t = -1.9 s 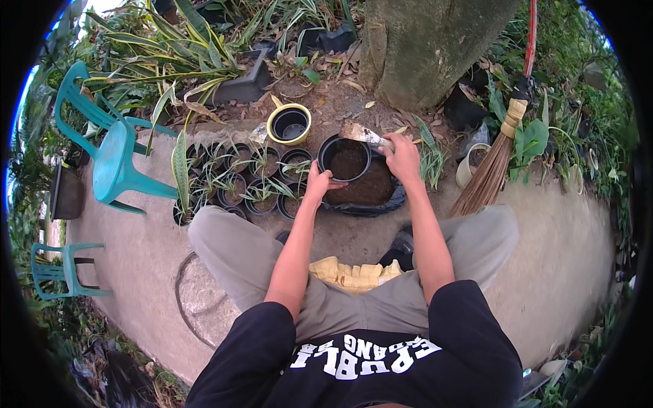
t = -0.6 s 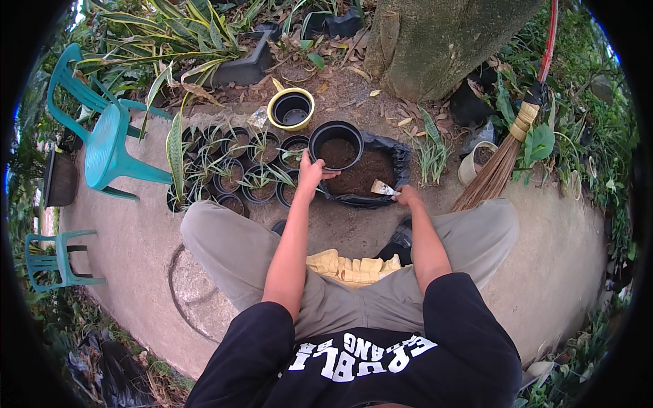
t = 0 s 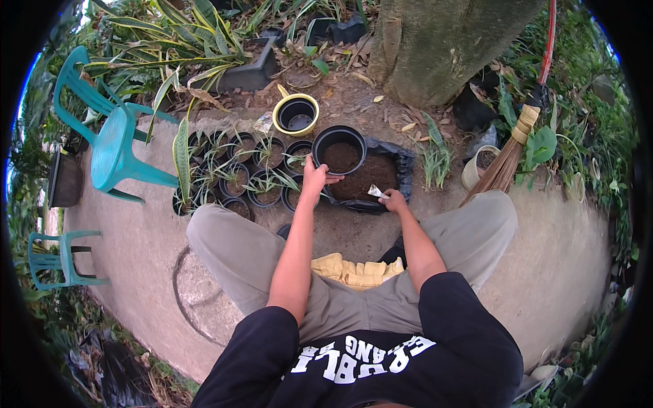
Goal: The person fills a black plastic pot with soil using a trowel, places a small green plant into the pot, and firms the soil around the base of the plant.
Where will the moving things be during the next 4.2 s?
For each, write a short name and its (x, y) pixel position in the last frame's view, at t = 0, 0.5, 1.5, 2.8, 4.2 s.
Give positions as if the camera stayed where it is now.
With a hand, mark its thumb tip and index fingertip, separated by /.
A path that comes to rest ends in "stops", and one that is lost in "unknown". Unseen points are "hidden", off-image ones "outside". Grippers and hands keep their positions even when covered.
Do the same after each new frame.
small metal trowel: (379, 193) (392, 175) (382, 141) (392, 163) (375, 176)
right hand: (378, 200)/(383, 196) (396, 184)/(399, 177) (388, 153)/(393, 143) (398, 177)/(403, 171) (380, 184)/(384, 178)

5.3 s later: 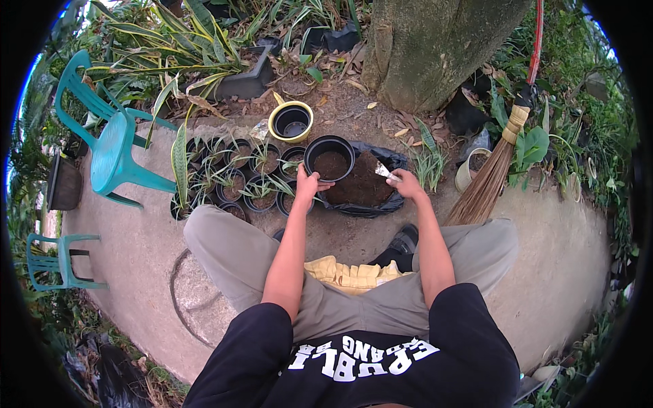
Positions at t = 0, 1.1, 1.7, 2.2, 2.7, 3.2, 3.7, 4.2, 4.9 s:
black plastic pot: (330, 159) (343, 164) (343, 165) (339, 159) (335, 158) (327, 157) (322, 160) (320, 159) (328, 154)
small metal trowel: (383, 170) (365, 150) (365, 147) (369, 143) (381, 168) (384, 190) (361, 184) (362, 186) (384, 163)
left hand: (318, 175)/(311, 161) (330, 178)/(326, 162) (329, 179)/(326, 163) (327, 176)/(322, 162) (322, 175)/(318, 161) (313, 174)/(309, 161) (309, 177)/(305, 164) (307, 177)/(303, 163) (317, 170)/(313, 158)
right hand: (388, 181)/(391, 174) (373, 162)/(379, 153) (377, 161)/(381, 151) (383, 159)/(388, 149) (390, 183)/(395, 177) (393, 201)/(397, 195) (366, 194)/(371, 189) (363, 195)/(369, 190) (389, 173)/(392, 168)

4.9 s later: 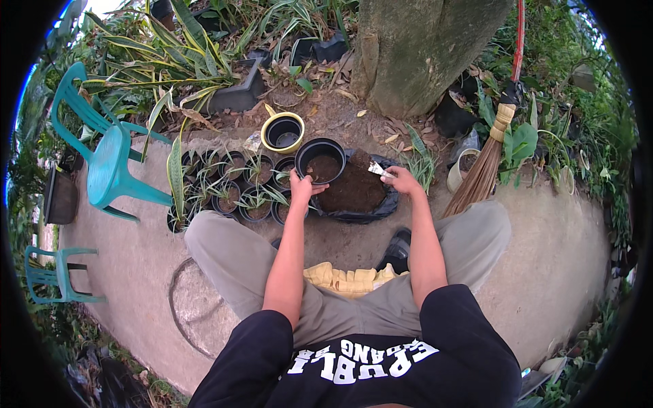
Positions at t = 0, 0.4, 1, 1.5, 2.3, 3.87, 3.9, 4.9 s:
black plastic pot: (320, 162) (332, 166) (336, 169) (335, 166) (338, 167) (320, 167) (319, 167) (324, 163)
small metal trowel: (375, 168) (369, 151) (360, 151) (356, 150) (354, 145) (363, 202) (362, 201) (366, 183)
right hand: (381, 179)/(384, 174) (375, 162)/(379, 156) (364, 162)/(368, 153) (362, 162)/(366, 152) (366, 156)/(370, 145) (372, 210)/(376, 204) (371, 210)/(375, 204) (374, 194)/(376, 188)

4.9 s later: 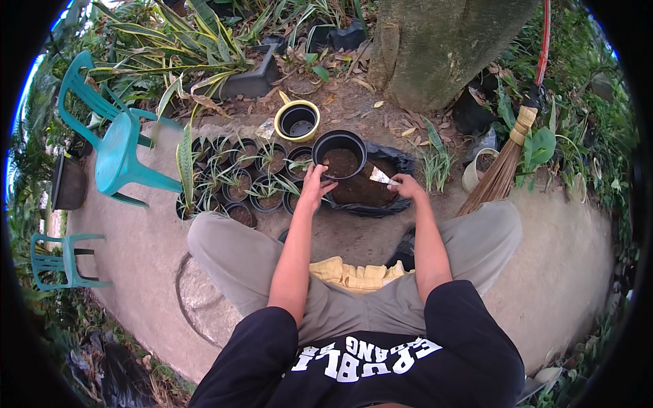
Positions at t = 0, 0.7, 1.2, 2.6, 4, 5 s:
small metal trowel: (381, 176) (389, 138) (383, 137) (388, 134) (358, 188) (384, 177)
left hand: (326, 167)/(319, 162) (331, 164)/(327, 159) (339, 168)/(334, 162) (337, 166)/(333, 164) (317, 170)/(316, 166) (324, 161)/(324, 160)
right hand: (388, 188)/(391, 182) (401, 155)/(407, 147) (397, 152)/(401, 141) (402, 151)/(406, 139) (363, 197)/(368, 191) (390, 188)/(393, 182)

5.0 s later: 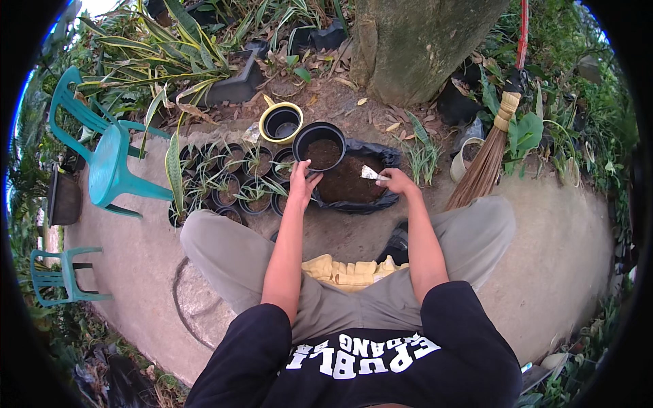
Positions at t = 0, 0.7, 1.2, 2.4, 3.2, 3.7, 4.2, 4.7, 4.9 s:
black plastic pot: (319, 147) (330, 152) (334, 151) (330, 152) (322, 154) (317, 156) (320, 156) (320, 149) (323, 150)
small metal trowel: (370, 173) (361, 139) (355, 138) (367, 133) (371, 186) (350, 184) (353, 182) (376, 160) (386, 147)
left hand: (308, 161)/(309, 160) (319, 166)/(316, 163) (324, 165)/(321, 163) (320, 165)/(317, 164) (309, 168)/(309, 165) (304, 170)/(303, 166) (306, 171)/(305, 168) (308, 164)/(306, 160) (312, 163)/(310, 163)
right hand: (377, 183)/(380, 178) (372, 153)/(376, 143) (366, 152)/(371, 141) (379, 149)/(385, 139) (381, 197)/(385, 191) (356, 192)/(360, 185) (357, 192)/(361, 186) (384, 171)/(388, 164) (394, 159)/(399, 151)

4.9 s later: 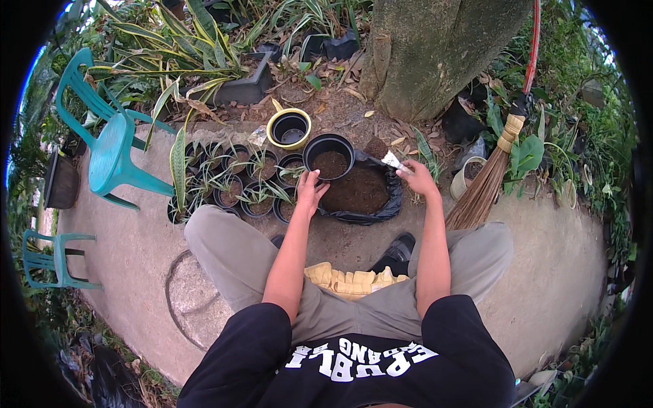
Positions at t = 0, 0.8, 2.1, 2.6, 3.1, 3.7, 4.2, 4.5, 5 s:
small metal trowel: (391, 160) (368, 150) (378, 149) (377, 198) (367, 199) (355, 197) (365, 185) (380, 169) (375, 151)
left hand: (317, 171)/(315, 170) (327, 176)/(326, 174) (320, 174)/(318, 174) (312, 176)/(310, 172) (309, 177)/(306, 172) (304, 178)/(302, 174) (312, 171)/(309, 167) (313, 169)/(311, 167) (325, 171)/(323, 170)
right hand: (398, 172)/(403, 165) (378, 165)/(383, 155) (387, 165)/(392, 158) (385, 209)/(389, 204) (373, 210)/(378, 205) (357, 205)/(362, 201) (370, 196)/(374, 191) (388, 180)/(392, 173) (383, 164)/(388, 155)

